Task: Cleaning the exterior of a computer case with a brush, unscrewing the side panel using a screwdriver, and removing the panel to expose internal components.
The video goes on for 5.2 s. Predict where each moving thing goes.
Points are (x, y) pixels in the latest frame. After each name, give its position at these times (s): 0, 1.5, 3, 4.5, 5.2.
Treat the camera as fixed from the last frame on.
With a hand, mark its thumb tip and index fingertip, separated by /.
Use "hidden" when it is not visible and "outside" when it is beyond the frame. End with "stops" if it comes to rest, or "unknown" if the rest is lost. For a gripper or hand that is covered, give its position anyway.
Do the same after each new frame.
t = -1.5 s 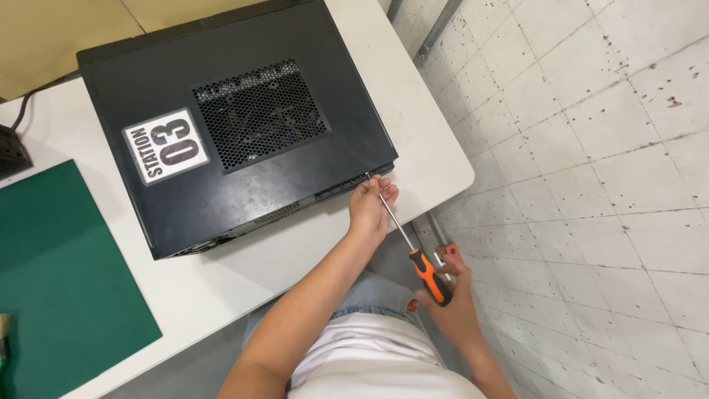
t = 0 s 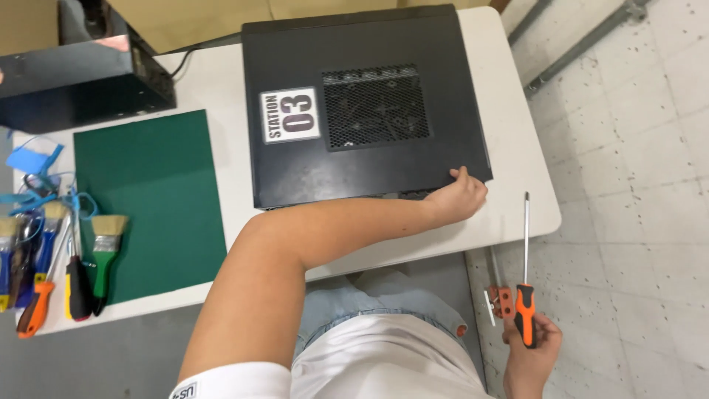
orange and black screwdriver: (525, 295) (484, 288) (486, 284) (533, 306) (514, 272)
left hand: (463, 193)/(474, 185) (457, 203)/(451, 196) (453, 195)/(459, 195) (447, 191)/(450, 184) (445, 228)/(424, 225)
right hand: (512, 319)/(536, 319) (487, 314)/(483, 292) (481, 311)/(493, 302) (506, 331)/(517, 327) (485, 294)/(487, 276)

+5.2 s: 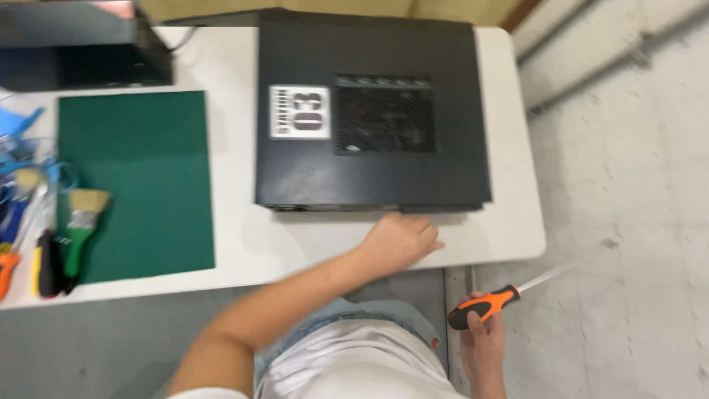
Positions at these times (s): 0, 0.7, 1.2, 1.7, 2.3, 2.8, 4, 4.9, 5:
orange and black screwdriver: (504, 296) (149, 230) (123, 247) (76, 259) stops
green-handled paintbrush: (81, 228) (81, 228) (81, 228) (85, 225) (388, 186) (465, 152) (381, 211) outside outside
black side panel with mesh vent: (371, 116) (371, 116) (371, 116) (371, 116) (371, 116) (370, 119) (293, 166) (286, 12) outside
black computer tower case: (371, 122) (371, 122) (371, 122) (371, 122) (371, 122) (369, 125) (294, 166) (265, 153) (265, 153)
left hand: (443, 246)/(423, 240) (50, 159)/(50, 154) (34, 176)/(33, 173) (104, 238)/(69, 225) (322, 217)/(308, 152) (308, 211)/(305, 162) (213, 272)/(220, 225) outside outside
right hand: (473, 313)/(475, 295) (158, 270)/(167, 245) (122, 286)/(143, 265) (101, 261)/(120, 259) (373, 224)/(370, 212) (460, 180)/(470, 159) (389, 241)/(396, 206) (512, 34)/outside outside

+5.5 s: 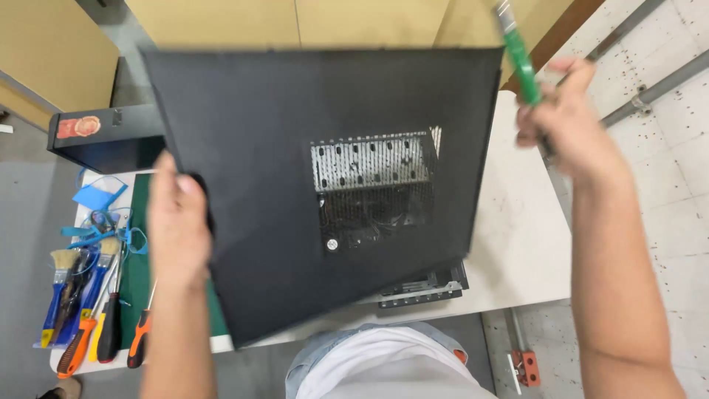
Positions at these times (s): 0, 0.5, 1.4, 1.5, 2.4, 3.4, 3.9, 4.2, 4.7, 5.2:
green-handled paintbrush: (518, 53) (359, 250) (424, 156) (341, 191) (332, 304) (389, 221) (478, 237) (458, 274) (449, 169) (494, 225)
black side panel with mesh vent: (338, 183) (382, 233) (387, 240) (393, 235) (388, 228) (380, 234) (376, 231) stops
left hand: (187, 174)/(187, 141) (271, 226)/(272, 213) (285, 234)/(272, 210) (283, 235)/(271, 213) (253, 231)/(273, 208) (289, 240)/(268, 213) (284, 239)/(264, 212) stops
right hand: (532, 122)/(554, 73) (374, 252)/(379, 234) (415, 160)/(416, 153) (342, 200)/(336, 191) (360, 319)/(339, 324) (386, 227)/(378, 231) (471, 248)/(465, 237) (460, 281)/(438, 268) (443, 175)/(440, 171) (473, 239)/(485, 235)

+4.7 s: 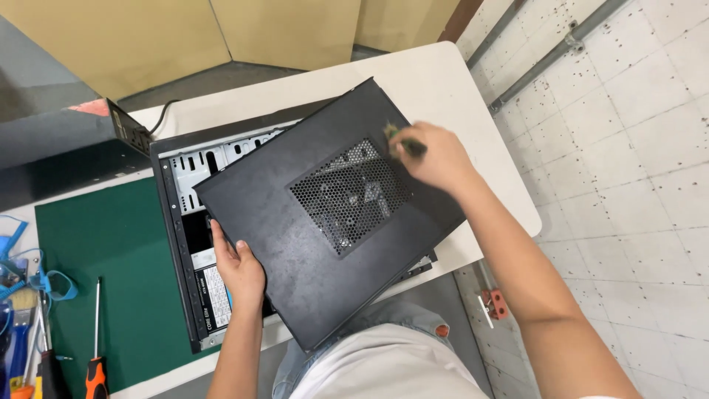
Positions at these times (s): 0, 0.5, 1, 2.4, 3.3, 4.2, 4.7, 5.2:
green-handled paintbrush: (403, 142) (455, 192) (494, 200) (474, 189) (451, 140) (202, 184) (197, 190) (373, 114)
black side panel with mesh vent: (335, 208) (336, 211) (330, 219) (465, 100) (423, 108) stops
left hand: (239, 246)/(209, 221) (238, 245)/(210, 220) (233, 242)/(209, 223) (180, 232)/(170, 214) (210, 300)/(174, 283) (162, 303)/(185, 276) (168, 306)/(181, 275) (194, 297)/(180, 274)
right hand: (398, 149)/(394, 145) (438, 210)/(448, 203) (485, 213)/(478, 217) (487, 153)/(487, 154) (463, 121)/(465, 112) (203, 197)/(198, 183) (194, 206)/(192, 205) (363, 111)/(363, 111)

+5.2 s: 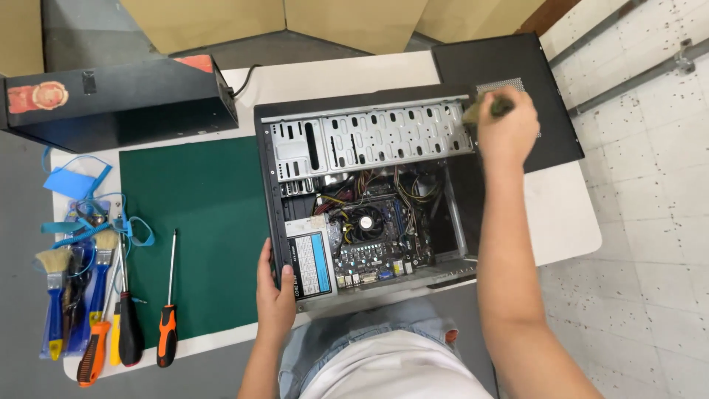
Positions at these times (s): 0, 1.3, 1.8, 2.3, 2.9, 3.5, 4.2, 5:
green-handled paintbrush: (487, 110) (491, 181) (502, 220) (400, 339) (441, 337) (445, 324) (393, 324) (198, 341)
left hand: (286, 268)/(268, 243) (290, 263)/(264, 244) (287, 266)/(263, 248) (286, 265)/(264, 248) (286, 266)/(264, 249) (285, 264)/(267, 243) (300, 265)/(269, 239) (153, 397)/(155, 374)
right hand: (478, 105)/(476, 105) (486, 188)/(484, 190) (504, 231)/(488, 227) (403, 333)/(385, 322) (436, 337)/(419, 326) (439, 328)/(427, 315) (389, 315)/(399, 300) (193, 349)/(183, 348)

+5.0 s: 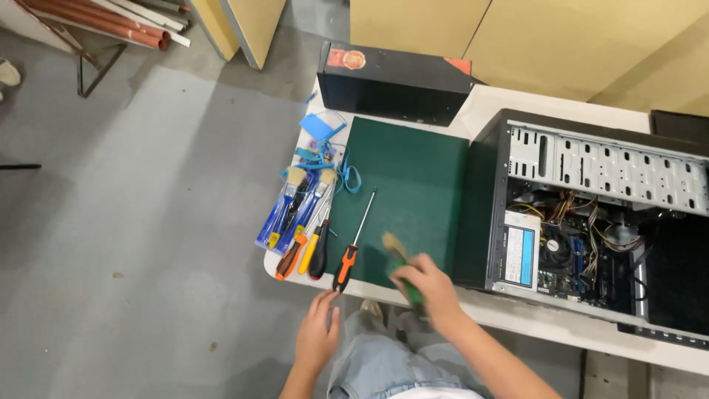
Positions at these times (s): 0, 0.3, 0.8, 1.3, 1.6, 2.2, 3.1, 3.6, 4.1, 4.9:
orange and black screwdriver: (350, 255) (350, 255) (347, 257) (403, 240) (662, 229) outside outside outside outside outside
green-handled paintbrush: (404, 275) (340, 210) (345, 232) stops
left hand: (336, 308)/(339, 291) (330, 314)/(330, 299) (337, 304)/(330, 286) (343, 295)/(332, 278) (397, 268)/(391, 248) (702, 193)/outside (699, 181)/(706, 177) (699, 180)/(708, 176) (698, 181)/(701, 177) (699, 184)/(700, 180)
right hand: (400, 279)/(397, 274) (344, 232)/(329, 226) (345, 280)/(336, 269) (417, 266)/(407, 238) outside outside outside outside outside outside

